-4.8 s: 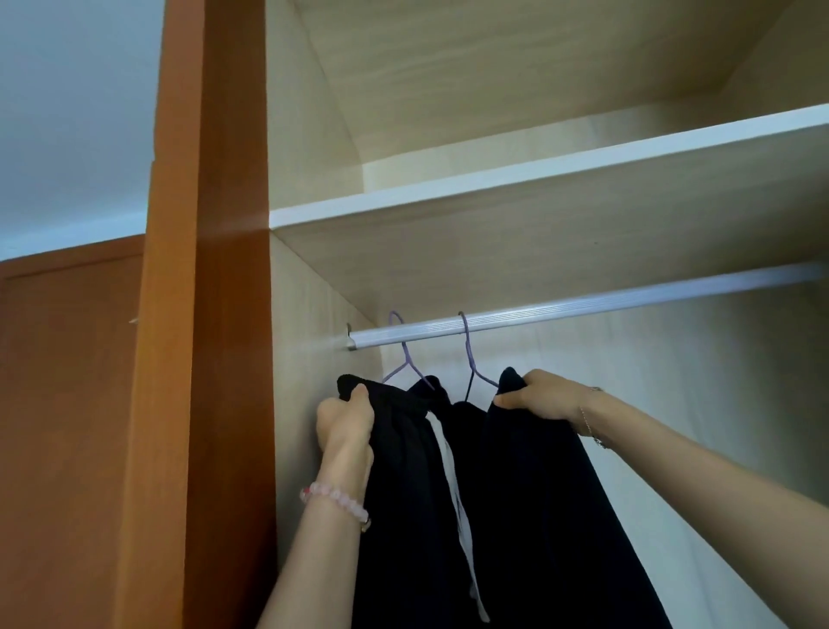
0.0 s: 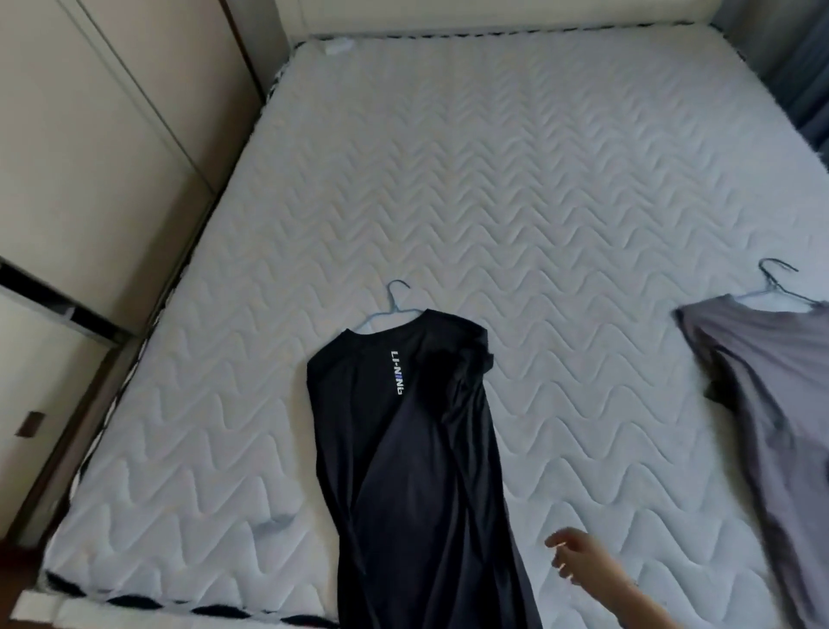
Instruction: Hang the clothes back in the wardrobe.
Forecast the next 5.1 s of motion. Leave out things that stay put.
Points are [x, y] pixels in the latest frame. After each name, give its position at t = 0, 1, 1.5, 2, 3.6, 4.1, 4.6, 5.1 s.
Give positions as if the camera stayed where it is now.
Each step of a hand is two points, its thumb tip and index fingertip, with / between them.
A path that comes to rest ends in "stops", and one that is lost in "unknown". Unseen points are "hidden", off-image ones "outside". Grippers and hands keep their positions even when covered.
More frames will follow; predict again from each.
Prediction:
black Li-Ning T-shirt on blue hanger: [412, 473] [405, 408] [472, 517] outside outside outside hidden hidden
gray T-shirt on blue hanger: [784, 428] [784, 428] [784, 428] [784, 428] [784, 428] outside hidden hidden

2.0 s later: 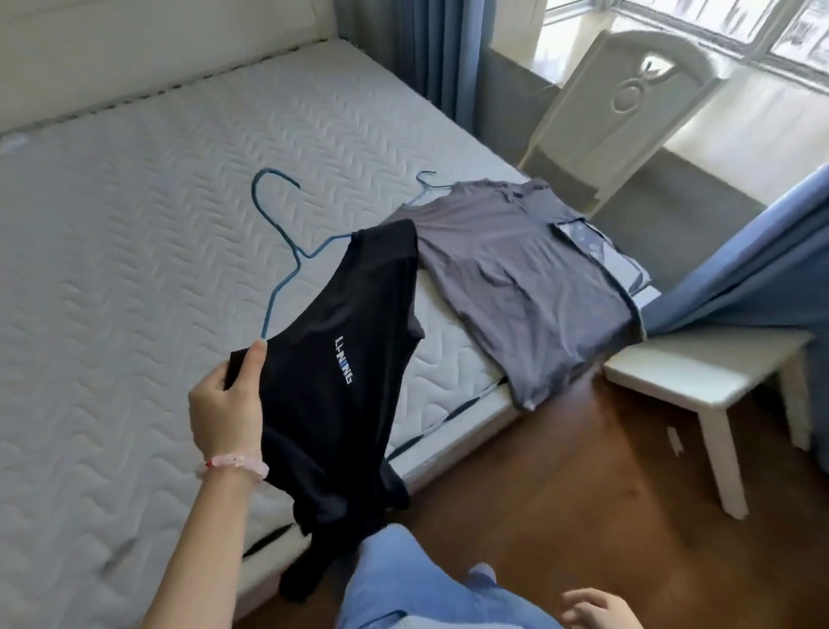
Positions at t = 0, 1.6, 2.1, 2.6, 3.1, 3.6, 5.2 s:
black Li-Ning T-shirt on blue hanger: [334, 409] [511, 191] [485, 215] hidden hidden hidden hidden
gray T-shirt on blue hanger: [525, 285] [525, 285] [500, 277] hidden hidden hidden outside
left hand: [262, 342]/[264, 392] [452, 203]/[449, 230] [447, 241]/[435, 242] unknown
right hand: outside [529, 191]/[521, 195] [485, 185]/[483, 186] unknown

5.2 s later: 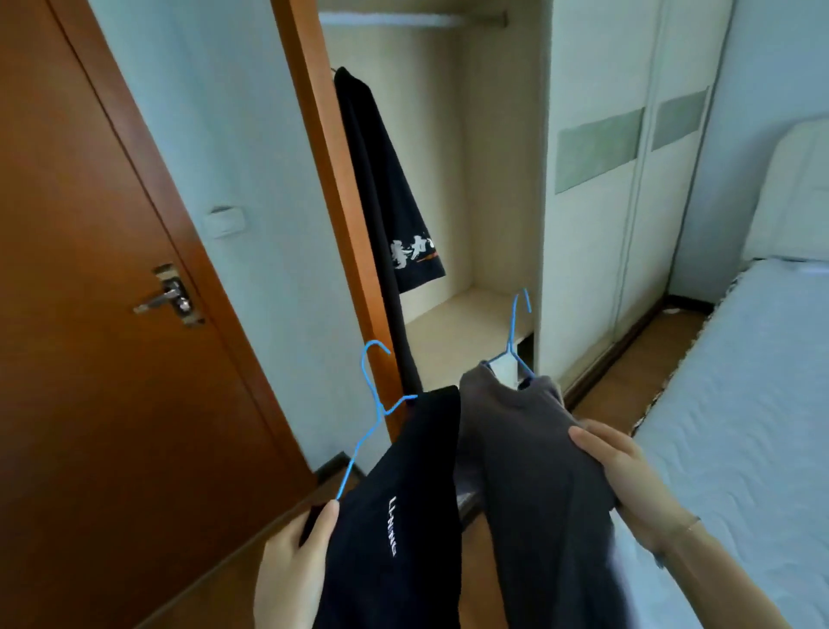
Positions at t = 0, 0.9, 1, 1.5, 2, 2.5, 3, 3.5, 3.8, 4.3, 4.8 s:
black Li-Ning T-shirt on blue hanger: [395, 538] [477, 226] [479, 210] [452, 168] [392, 138] [384, 129] [385, 144] [377, 131] [375, 132] [374, 142] [396, 133]
gray T-shirt on blue hanger: [538, 519] [533, 227] [526, 197] [488, 157] [435, 131] [425, 123] [423, 129] [424, 122] [427, 122] [428, 126] [435, 131]
left hand: [339, 493]/[347, 499] [464, 203]/[473, 203] [470, 181]/[478, 179] [442, 139]/[449, 140] [383, 69]/[375, 78] [373, 56]/[370, 61] [371, 100]/[379, 103] [358, 61]/[367, 67] [352, 72]/[359, 81] [349, 89]/[356, 94] [374, 76]/[373, 90]
right hand: [568, 433]/[553, 446] [548, 212]/[549, 231] [540, 182]/[543, 204] [494, 147]/[497, 152] [434, 67]/[427, 72] [427, 53]/[431, 64] [426, 69]/[434, 79] [425, 67]/[434, 78] [428, 62]/[440, 71] [428, 56]/[434, 67] [431, 62]/[439, 74]

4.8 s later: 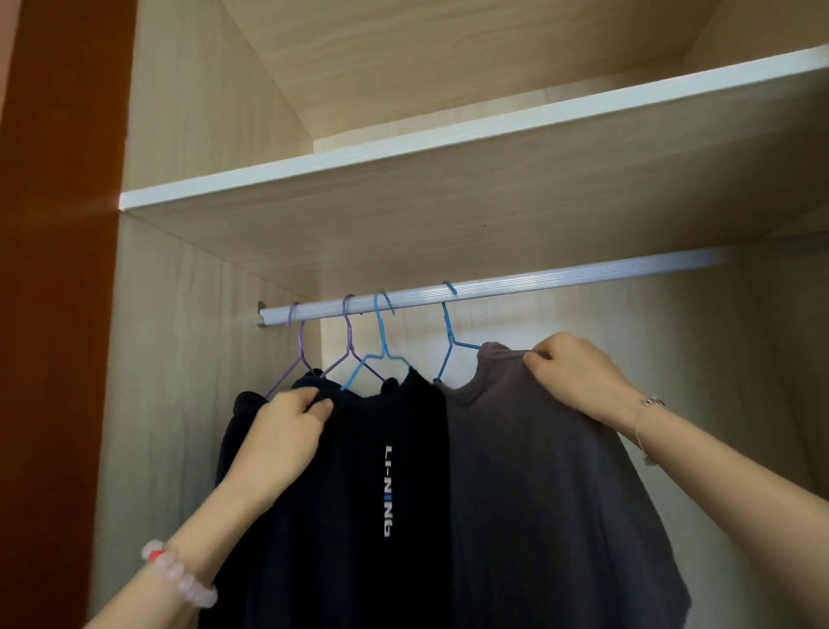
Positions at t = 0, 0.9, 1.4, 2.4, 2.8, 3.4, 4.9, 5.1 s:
black Li-Ning T-shirt on blue hanger: [363, 519] [354, 478] [336, 495] [419, 515] [432, 493] [549, 479] [580, 511] [580, 511]
gray T-shirt on blue hanger: [551, 506] [545, 500] [564, 510] [724, 533] [720, 506] [752, 504] [737, 451] [737, 451]
left hand: [327, 397]/[327, 422] [323, 320]/[326, 335] [292, 327]/[295, 320] [403, 372]/[400, 378] [429, 384]/[437, 375] [535, 382]/[545, 386] [514, 387]/[524, 370] [388, 387]/[400, 366]
right hand: [533, 352]/[547, 379] [509, 379]/[521, 405] [536, 351]/[539, 364] [654, 364]/[652, 366] [628, 345]/[601, 332] [735, 345]/[713, 336] [565, 304]/[547, 293] [463, 331]/[452, 310]

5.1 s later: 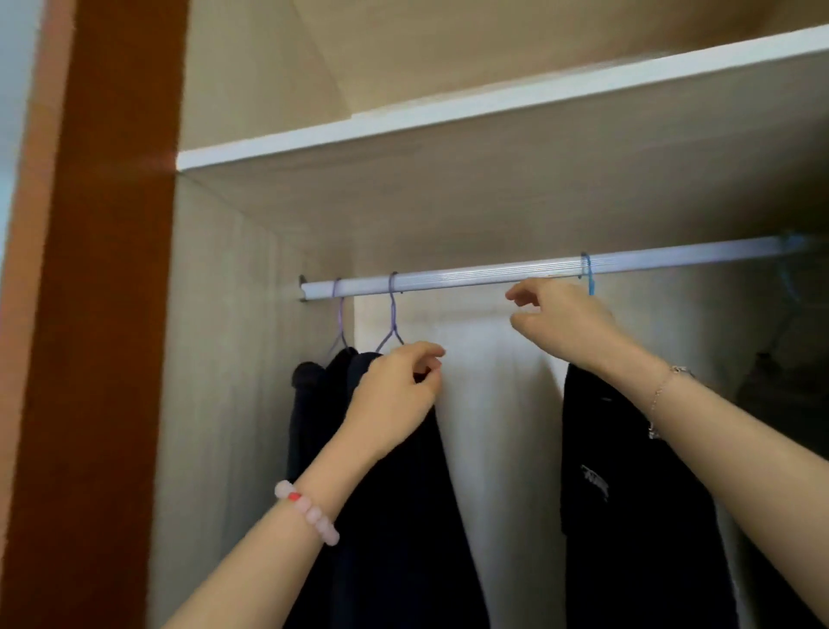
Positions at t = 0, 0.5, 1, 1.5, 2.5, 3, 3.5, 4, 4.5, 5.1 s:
black Li-Ning T-shirt on blue hanger: [641, 512] [637, 512] [664, 511] [744, 526] [680, 548] [680, 548] [680, 548] [680, 548] outside hidden
navy shorts on purple hanger: [395, 499] [385, 503] [474, 499] [546, 509] [523, 517] [549, 524] [531, 508] [529, 532] [513, 509] outside
black drawstring pants on purple hanger: [308, 434] [308, 434] [308, 434] [308, 434] [363, 515] [418, 526] [432, 530] stops
left hand: [442, 366]/[452, 346] [352, 392]/[365, 364] [456, 401]/[477, 361] [492, 369]/[491, 356] [348, 381]/[356, 369] [396, 378]/[396, 370] [511, 342]/[490, 351] [513, 379]/[508, 373] [483, 360]/[496, 347] [397, 482]/[437, 458]
right hand: [521, 312]/[507, 290] [631, 351]/[627, 343] [671, 364]/[655, 345] [678, 331]/[670, 297] [513, 373]/[502, 362] [519, 370]/[506, 346] [533, 343]/[512, 345] [580, 385]/[559, 378] [662, 363]/[631, 350] [543, 436]/[525, 435]

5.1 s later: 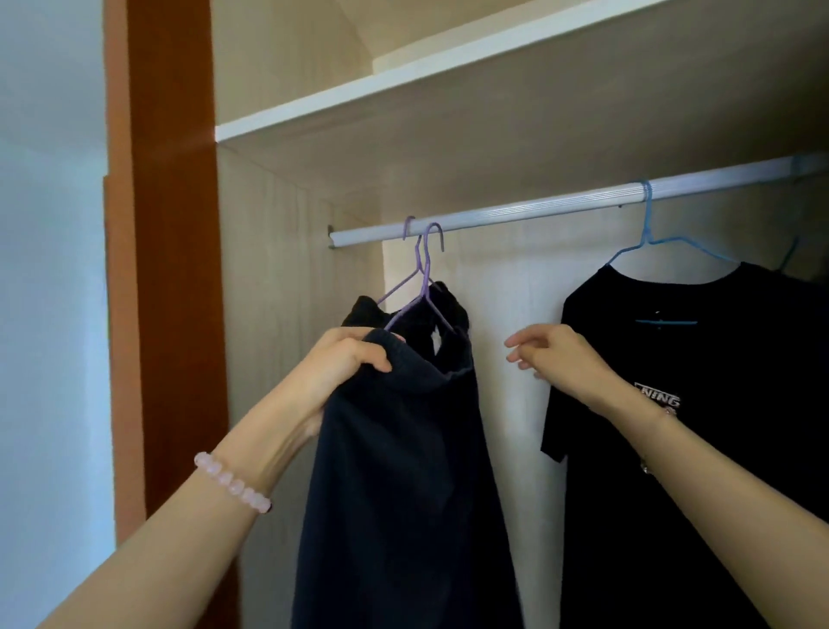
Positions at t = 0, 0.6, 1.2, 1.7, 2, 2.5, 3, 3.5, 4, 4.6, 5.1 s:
navy shorts on purple hanger: [402, 493] [235, 560] outside outside outside [214, 574] [348, 380] [376, 393] [365, 405] [383, 410] [388, 404]
black drawstring pants on purple hanger: [369, 315] [369, 315] [412, 483] [434, 493] [440, 479] [459, 476] [451, 383] [435, 384] [436, 400] [487, 414] [477, 408]
left hand: [385, 374]/[414, 357] [225, 466]/[268, 422] outside/[77, 511] outside outside [191, 419]/[213, 408] [344, 302]/[338, 297] [363, 323]/[372, 315] [358, 308]/[362, 293] [364, 314]/[367, 304] [365, 310]/[368, 298]
right hand: [520, 352]/[503, 351] [425, 317]/[409, 311] [360, 336]/[365, 344] [415, 327]/[404, 320] [436, 316]/[440, 305] [466, 321]/[465, 289] [503, 325]/[494, 302] [463, 326]/[460, 302] [460, 295]/[458, 293] [512, 289]/[511, 295] [497, 297]/[501, 303]

